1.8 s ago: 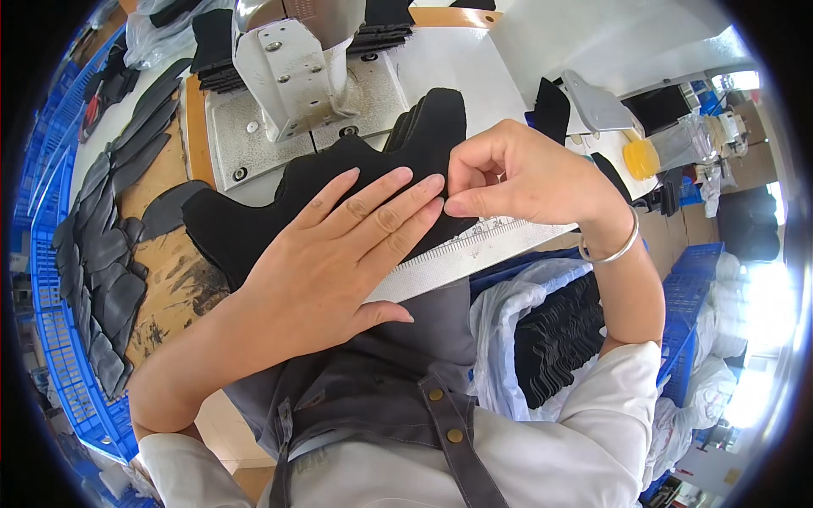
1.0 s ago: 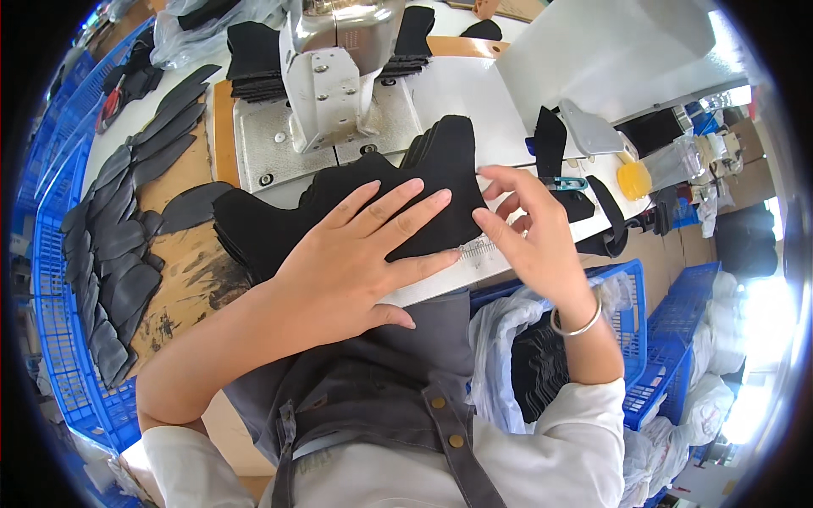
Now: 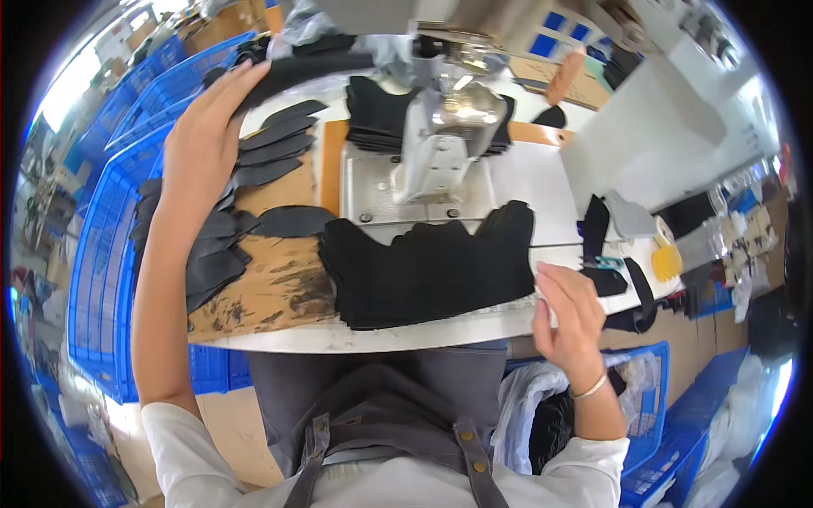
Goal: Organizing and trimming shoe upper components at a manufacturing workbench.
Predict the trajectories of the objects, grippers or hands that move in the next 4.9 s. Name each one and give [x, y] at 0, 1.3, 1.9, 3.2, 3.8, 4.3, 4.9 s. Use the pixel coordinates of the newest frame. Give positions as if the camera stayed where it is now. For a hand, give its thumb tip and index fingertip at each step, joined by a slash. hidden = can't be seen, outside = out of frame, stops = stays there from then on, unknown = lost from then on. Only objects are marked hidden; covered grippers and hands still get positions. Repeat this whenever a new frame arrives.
black notched shoe upper panel: [290, 71] [372, 115] stops
black oval reinforcement piece: hidden [531, 318] [463, 302] [376, 346] [433, 286] [441, 285] [442, 289]
left hand: [241, 114]/[273, 68] [451, 229]/[493, 269] [397, 281]/[420, 316] [342, 323]/[322, 326] [402, 295]/[352, 296] [408, 297]/[359, 286] [406, 300]/[362, 292]
right hand: [539, 298]/[536, 277] [600, 314]/[599, 296] [528, 286]/[525, 272] [418, 390]/[415, 378] [480, 287]/[485, 262] [481, 294]/[486, 267] [477, 300]/[482, 273]

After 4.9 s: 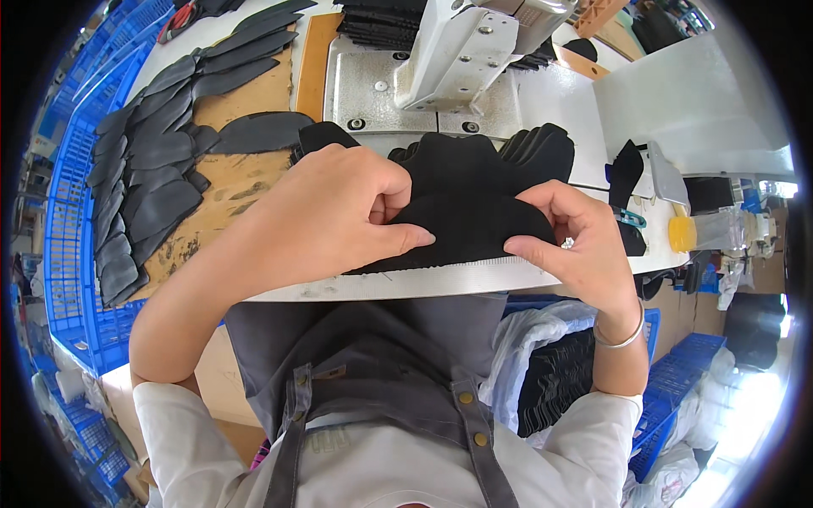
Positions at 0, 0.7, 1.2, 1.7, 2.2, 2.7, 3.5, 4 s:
black oval reinforcement piece: [467, 229] [464, 227] [462, 228] [474, 216] [489, 224] [494, 225] [501, 218] [516, 227]
left hand: [418, 240]/[359, 226] [411, 235]/[371, 227] [377, 251]/[350, 218] [451, 331]/[474, 249] [442, 307]/[477, 239] [429, 301]/[482, 245] [453, 294]/[521, 235] [475, 295]/[530, 206]
right hand: [508, 248]/[516, 214] [490, 256]/[524, 207] [488, 256]/[522, 205] [489, 250]/[522, 205] [528, 224]/[541, 235] [524, 231]/[542, 238] [537, 220]/[547, 212] [533, 249]/[550, 221]

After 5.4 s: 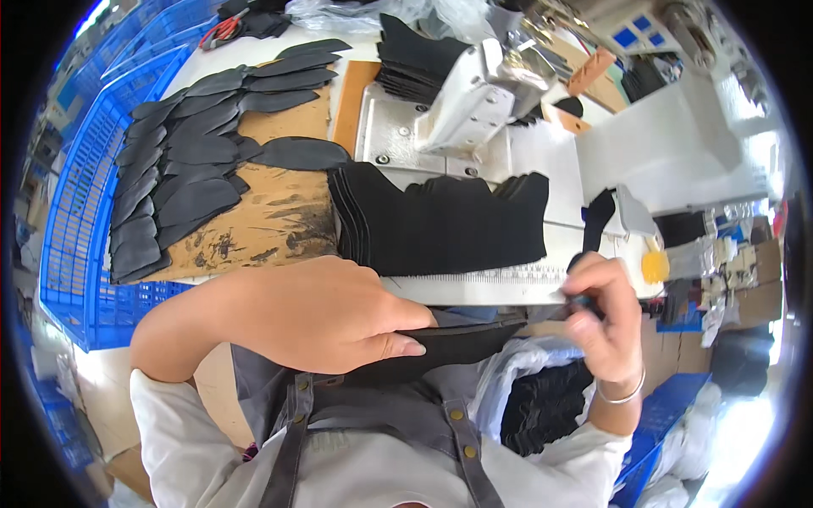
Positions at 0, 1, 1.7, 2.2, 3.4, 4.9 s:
teal-handled thread snips: [579, 301] [503, 332] [507, 319] [497, 326] [511, 320] [492, 323]
right hand: [568, 308]/[572, 287] [485, 359]/[501, 332] [489, 340]/[505, 317] [478, 350]/[494, 326] [481, 337]/[499, 326] [466, 347]/[484, 327]

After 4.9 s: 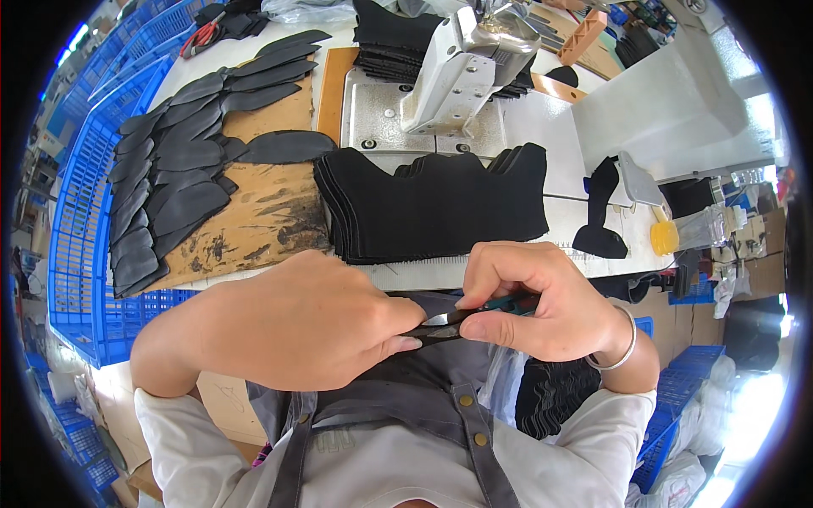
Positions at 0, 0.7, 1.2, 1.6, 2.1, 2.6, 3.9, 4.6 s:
black notched shoe upper panel: [427, 335] [426, 332] [422, 325] [187, 27] [418, 41] [402, 34] stops
black oval reinforcement piece: [287, 147] [287, 147] [287, 147] [287, 147] [287, 147] [304, 128] [246, 127] [325, 241]
teal-handled thread snips: [489, 307] [489, 306] [514, 277] [564, 236] [556, 227] [560, 229] hidden hidden
left hand: [399, 353]/[401, 332] [393, 350]/[399, 330] [383, 345]/[396, 321] [165, 40]/[184, 9] [408, 60]/[436, 25] [301, 145]/[300, 132] [232, 160]/[230, 151] [302, 228]/[297, 187]
right hand: [461, 335]/[480, 312] [459, 335]/[477, 310] [488, 295]/[503, 287] [551, 236]/[563, 222] [550, 233]/[564, 208] [560, 233]/[567, 214] [280, 112]/[287, 106] [412, 269]/[388, 197]

